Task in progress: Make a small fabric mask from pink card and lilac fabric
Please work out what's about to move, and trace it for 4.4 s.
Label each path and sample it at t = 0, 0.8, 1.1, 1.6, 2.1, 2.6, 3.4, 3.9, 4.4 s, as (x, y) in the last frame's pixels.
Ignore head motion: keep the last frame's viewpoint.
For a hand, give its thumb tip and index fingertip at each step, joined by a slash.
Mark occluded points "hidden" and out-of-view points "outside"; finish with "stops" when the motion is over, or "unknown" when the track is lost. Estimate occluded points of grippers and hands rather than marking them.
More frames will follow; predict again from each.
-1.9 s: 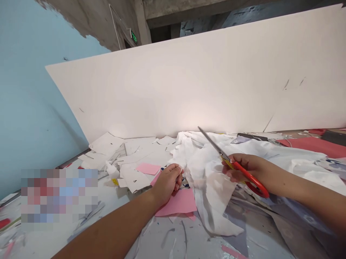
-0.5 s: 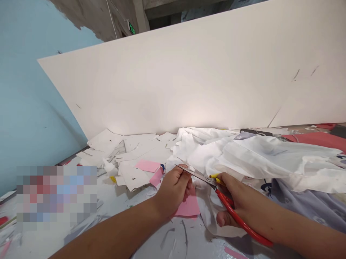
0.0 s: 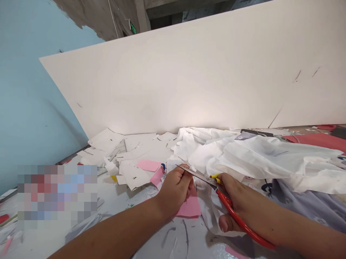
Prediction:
scissors with red and yellow handles: (220, 191) (220, 188) (220, 188) (220, 190) (221, 181) (219, 174) (223, 175) stops
small white fabric piece: (192, 170) (193, 171) (193, 171) (196, 172) (196, 174) (190, 178) (204, 180) (210, 185) (204, 179)
left hand: (190, 169)/(191, 184) (192, 169)/(192, 183) (192, 168)/(192, 183) (194, 170)/(193, 186) (197, 171)/(198, 184) (191, 175)/(197, 172) (200, 184)/(197, 181) (207, 179)/(203, 178) (190, 169)/(185, 171)
right hand: (221, 217)/(226, 196) (213, 195)/(226, 197) (213, 201)/(223, 196) (212, 197)/(225, 198) (211, 189)/(225, 191) (221, 180)/(226, 183) (213, 178)/(219, 185) (215, 177)/(215, 174) (218, 178)/(224, 177)

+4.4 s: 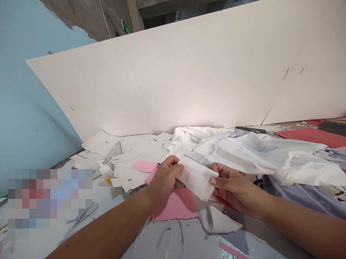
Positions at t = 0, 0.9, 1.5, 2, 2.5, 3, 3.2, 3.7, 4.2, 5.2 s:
small white fabric piece: (197, 178) (192, 169) (195, 190) (200, 192) (202, 194) (201, 196) (200, 196) (200, 194) (203, 193) (199, 189)
left hand: (183, 169)/(178, 171) (174, 157)/(172, 161) (188, 171)/(187, 171) (193, 173)/(193, 173) (191, 174)/(191, 173) (191, 175)/(187, 178) (192, 177)/(188, 177) (189, 177)/(190, 179) (188, 176)/(190, 177) (190, 175)/(192, 176)
right hand: (210, 176)/(216, 175) (209, 168)/(213, 171) (210, 185)/(201, 181) (204, 172)/(196, 174) (204, 171)/(202, 170) (204, 172)/(204, 177) (202, 175)/(202, 172) (202, 174)/(202, 176) (208, 175)/(206, 172) (204, 176)/(203, 175)

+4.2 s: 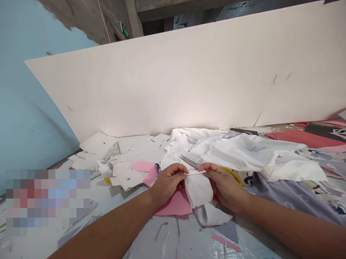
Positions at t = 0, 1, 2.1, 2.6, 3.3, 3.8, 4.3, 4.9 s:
small white fabric piece: (198, 189) (194, 185) (193, 181) (193, 179) (192, 178) stops
right hand: (202, 173)/(201, 170) (199, 173)/(198, 173) (200, 173)/(197, 174) (198, 170)/(197, 175) (200, 175)/(193, 175) (201, 175)/(198, 173) (198, 173)/(196, 172) (200, 176)/(199, 174)

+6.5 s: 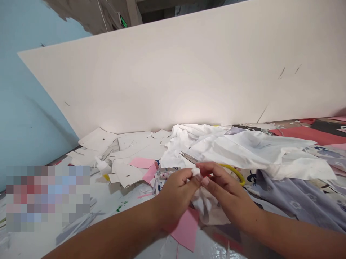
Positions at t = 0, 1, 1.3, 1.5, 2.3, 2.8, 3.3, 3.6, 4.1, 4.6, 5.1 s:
scissors with red and yellow handles: (210, 167) (210, 167) (210, 167) (210, 167) (209, 169) (209, 166) (215, 161) (214, 163) (221, 162) (214, 175) (219, 160)
small white fabric piece: (196, 173) (197, 176) (195, 178) (197, 178) (184, 171) (179, 161) (196, 175) (199, 180) stops
left hand: (202, 176)/(199, 188) (196, 177)/(197, 185) (197, 181)/(198, 189) (196, 180)/(194, 192) (191, 168)/(190, 175) (181, 158)/(181, 164) (196, 170)/(195, 176) (203, 179)/(200, 187) (199, 174)/(199, 183) (203, 177)/(198, 188) (195, 172)/(203, 177)
right hand: (202, 178)/(198, 171) (203, 174)/(200, 179) (202, 178)/(200, 179) (201, 178)/(198, 174) (212, 174)/(210, 171) (217, 176)/(220, 175) (202, 172)/(207, 172) (201, 177)/(211, 177) (206, 167)/(213, 171) (203, 183)/(209, 175) (207, 168)/(212, 173)

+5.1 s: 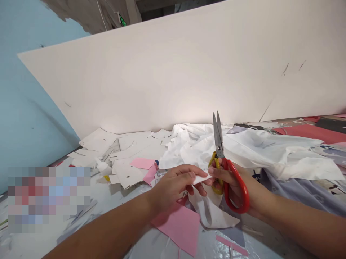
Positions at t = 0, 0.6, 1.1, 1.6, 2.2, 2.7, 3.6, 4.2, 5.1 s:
scissors with red and yellow handles: (222, 160) (221, 159) (216, 172) (219, 173) (215, 179) (214, 181) stops
small white fabric piece: (201, 179) (202, 176) (196, 194) (183, 168) (181, 163) (186, 162) (187, 164) (188, 164) (185, 163)
left hand: (196, 173)/(205, 178) (198, 177)/(206, 176) (206, 180)/(203, 189) (186, 158)/(185, 167) (182, 158)/(183, 163) (184, 161)/(185, 167) (186, 164)/(187, 169) stops
right hand: (209, 169)/(214, 174) (211, 166)/(213, 170) (202, 180)/(213, 176) (210, 188)/(216, 175) (209, 190)/(212, 174) (210, 198)/(210, 178) (212, 201)/(212, 182) (207, 200)/(211, 182) (203, 190)/(212, 191)

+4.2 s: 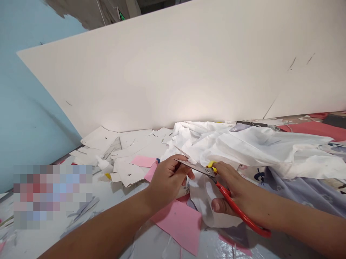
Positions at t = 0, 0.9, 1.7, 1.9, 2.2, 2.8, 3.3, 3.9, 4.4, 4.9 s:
scissors with red and yellow handles: (218, 183) (217, 181) (217, 180) (216, 180) (216, 181) (216, 180) (217, 181) (216, 180) (209, 165) (209, 171)
small white fabric piece: (190, 163) (186, 161) (186, 159) (186, 159) (186, 160) (187, 160) (188, 160) (188, 161) (188, 162) (194, 172)
left hand: (189, 165)/(189, 168) (189, 162)/(190, 169) (189, 160)/(188, 168) (188, 160)/(187, 167) (188, 161)/(189, 167) (189, 161)/(188, 169) (188, 162)/(189, 169) (190, 161)/(190, 169) (189, 159)/(191, 162) (198, 170)/(193, 173)
right hand: (209, 199)/(213, 181) (206, 189)/(215, 190) unknown

